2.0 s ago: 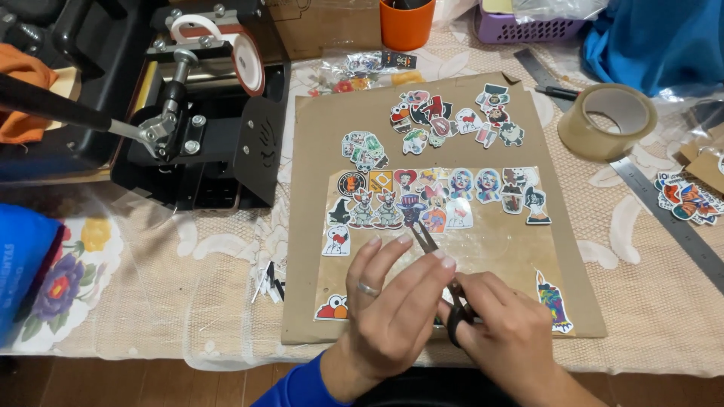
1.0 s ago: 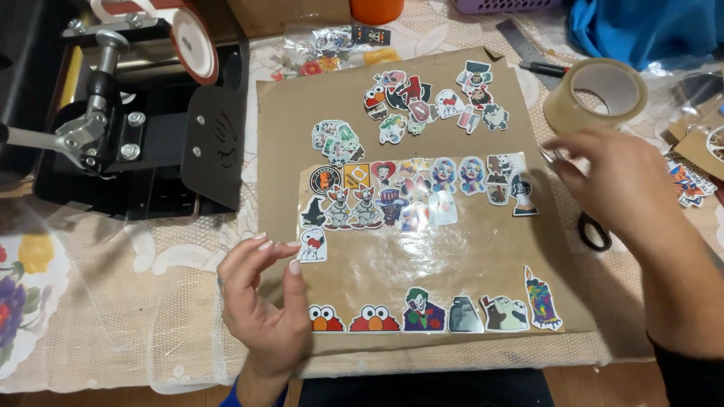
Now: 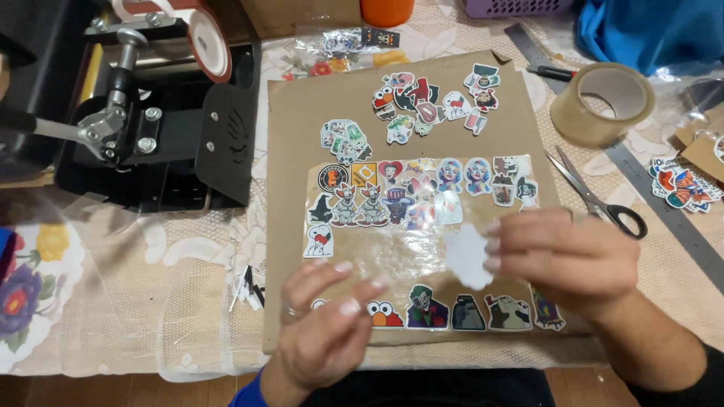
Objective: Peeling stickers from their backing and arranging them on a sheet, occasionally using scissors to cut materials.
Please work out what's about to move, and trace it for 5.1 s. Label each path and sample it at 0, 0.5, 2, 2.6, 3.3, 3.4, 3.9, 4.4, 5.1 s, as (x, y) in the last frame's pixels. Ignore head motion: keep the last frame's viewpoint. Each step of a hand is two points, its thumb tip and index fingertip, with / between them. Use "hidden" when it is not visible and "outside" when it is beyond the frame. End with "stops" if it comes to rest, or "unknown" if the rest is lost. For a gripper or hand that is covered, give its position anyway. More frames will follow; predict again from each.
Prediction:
dark Tasmanian Devil sticker: (469, 256) (473, 322) (476, 210) (479, 206) (374, 306) (359, 284) (334, 263) stops
green and white cartoon sticker: (400, 129) (400, 129) (400, 129) (400, 129) (400, 129) (400, 129) (398, 130) (429, 98) (495, 196)
left hand: (363, 293)/(349, 300) (432, 402)/(440, 387) (408, 287)/(376, 236) (401, 290)/(382, 237) (355, 303)/(344, 280) (346, 287)/(328, 260) (331, 272)/(306, 247) stops
right hand: (509, 271)/(490, 261) (515, 343)/(486, 328) (490, 205)/(503, 186) (493, 202)/(503, 187) (435, 284)/(445, 276) (465, 175)/(467, 172) (384, 145)/(405, 114) (408, 109)/(417, 105) (497, 188)/(483, 184)

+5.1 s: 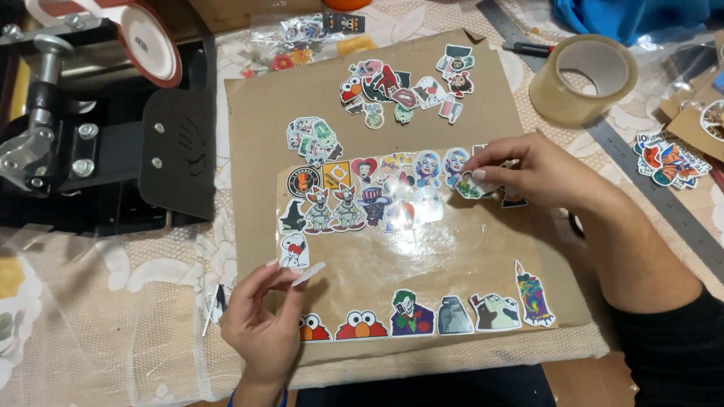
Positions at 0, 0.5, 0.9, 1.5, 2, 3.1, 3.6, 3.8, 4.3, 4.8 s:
dark Tasmanian Devil sticker: (308, 274) (310, 276) (309, 275) (314, 279) (356, 370) (316, 245) stops
green and white cartoon sticker: (475, 185) (455, 199) (458, 201) (457, 197) (457, 197) (457, 197) (457, 197) (457, 197) (457, 196) (450, 294)
left hand: (303, 283)/(275, 264) (307, 286)/(274, 266) (302, 285)/(274, 265) (306, 290)/(272, 265) (347, 360)/(321, 357) (359, 318)/(296, 258) (315, 304)/(302, 268) (279, 307)/(275, 298) (311, 312)/(308, 294) (368, 352)/(375, 335)
right hand: (477, 176)/(462, 173) (457, 192)/(453, 178) (455, 195)/(451, 176) (563, 106)/(579, 113) (391, 398)/(360, 377) (322, 241)/(323, 220) (324, 220)/(335, 224) (490, 129)/(495, 127) (460, 210)/(466, 181) (514, 322)/(485, 304)

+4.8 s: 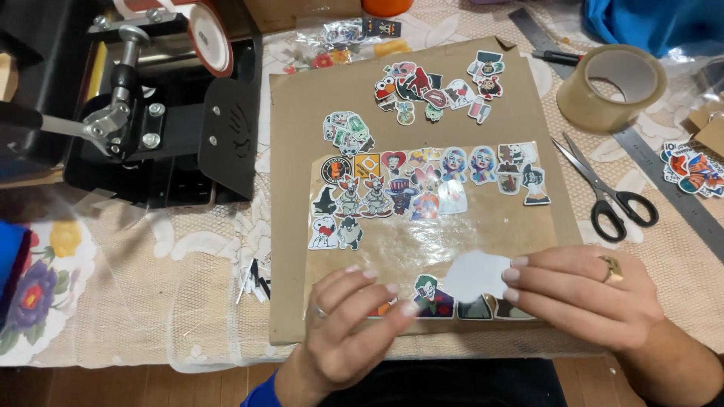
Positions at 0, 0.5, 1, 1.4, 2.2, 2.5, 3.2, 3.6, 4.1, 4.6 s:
green and white cartoon sticker: (477, 276) (475, 300) (471, 308) (499, 203) (480, 200) (480, 198) (483, 195) (479, 201) stops
left hand: (400, 318)/(407, 303) (431, 302)/(460, 305) (442, 316)/(452, 304) (466, 294)/(454, 279) (524, 280)/(476, 214) (527, 278)/(475, 209) (529, 282)/(480, 210) (351, 248)/(340, 229) (74, 225)/(51, 214) (78, 229)/(77, 228)
right hand: (540, 302)/(512, 285) (529, 329)/(505, 310) (522, 350)/(496, 329) (526, 206)/(524, 196) (485, 188)/(488, 170) (484, 194)/(491, 170) (495, 157)/(525, 145) (494, 161)/(502, 159) stops

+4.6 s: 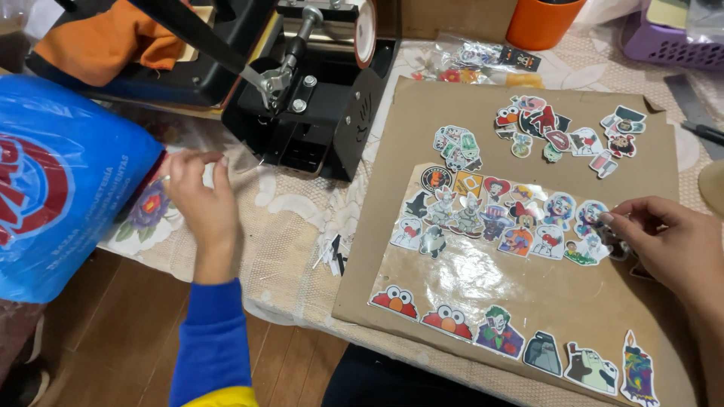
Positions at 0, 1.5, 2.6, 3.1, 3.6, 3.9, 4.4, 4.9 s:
strip of clear tape: (238, 161) (656, 187) (655, 223) (632, 222) (635, 224) (635, 223) (656, 200) (637, 198)
left hand: (222, 159)/(221, 158) (606, 178)/(613, 174) (644, 214)/(653, 204) (619, 203)/(640, 138) (611, 212)/(626, 197) (617, 210)/(625, 193) (632, 191)/(640, 156) (643, 224)/(650, 184)
right hand: (606, 215)/(615, 214) outside (700, 221)/(685, 206) (660, 224)/(681, 203) outside/(678, 214) (662, 242)/(672, 227) (691, 214)/(709, 196) (657, 203)/(656, 187)

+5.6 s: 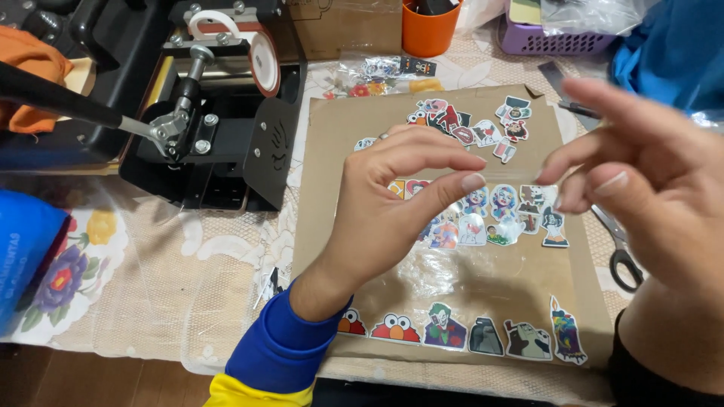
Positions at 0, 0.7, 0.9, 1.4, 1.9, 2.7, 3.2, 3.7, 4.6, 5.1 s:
black-handled scissors: (620, 243) (622, 234) (627, 240) (613, 248) (611, 258) (558, 270) (560, 236) (536, 251) (616, 222) hidden
strip of clear tape: (509, 181) (505, 186) (508, 180) (503, 190) (524, 189) (558, 220) (520, 203) (541, 207) (364, 139) (317, 169)
left hand: (482, 178)/(481, 170) (476, 189)/(474, 171) (476, 190)/(475, 165) (480, 188)/(471, 167) (499, 198)/(497, 172) (541, 229)/(539, 212) (502, 205)/(516, 171) (528, 202)/(554, 175) (372, 172)/(342, 126) (329, 186)/(311, 156)
right hand: (598, 171)/(578, 82) (625, 262)/(628, 234) (635, 270)/(630, 234) (600, 279)/(602, 243) (554, 280)/(579, 256) (489, 298)/(524, 293) (500, 253)/(537, 254) (502, 252)/(534, 262) (628, 252)/(625, 223) (481, 157)/(469, 152)

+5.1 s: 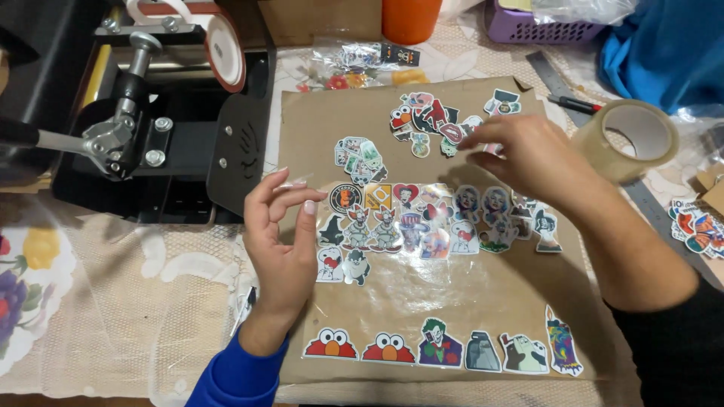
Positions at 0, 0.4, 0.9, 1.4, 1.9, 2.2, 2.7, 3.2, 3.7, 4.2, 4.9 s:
strip of clear tape: (294, 185) (306, 185) (305, 181) (311, 180) (316, 185) (324, 185) (309, 184) (308, 181) (309, 181) (304, 176) (307, 175)
red Elmo sticker: (400, 118) (400, 118) (393, 110) (393, 111) (532, 219) (523, 243) (492, 245) (389, 259) (399, 258) (447, 161) (442, 159)
left hand: (308, 204)/(286, 171) (307, 212)/(291, 179) (308, 207)/(289, 179) (314, 205)/(297, 176) (326, 207)/(302, 181) (332, 207)/(312, 183) (318, 206)/(298, 175) (318, 206)/(299, 173) (317, 206)/(300, 174) (308, 203)/(292, 172) (308, 203)/(294, 174)
right hand: (472, 159)/(459, 152) (407, 124)/(405, 109) (405, 124)/(405, 108) (396, 109)/(396, 98) (549, 213)/(541, 203) (537, 233)/(532, 215) (502, 243)/(494, 225) (397, 257)/(389, 226) (407, 253)/(400, 227) (458, 155)/(456, 156) (424, 117)/(436, 108)

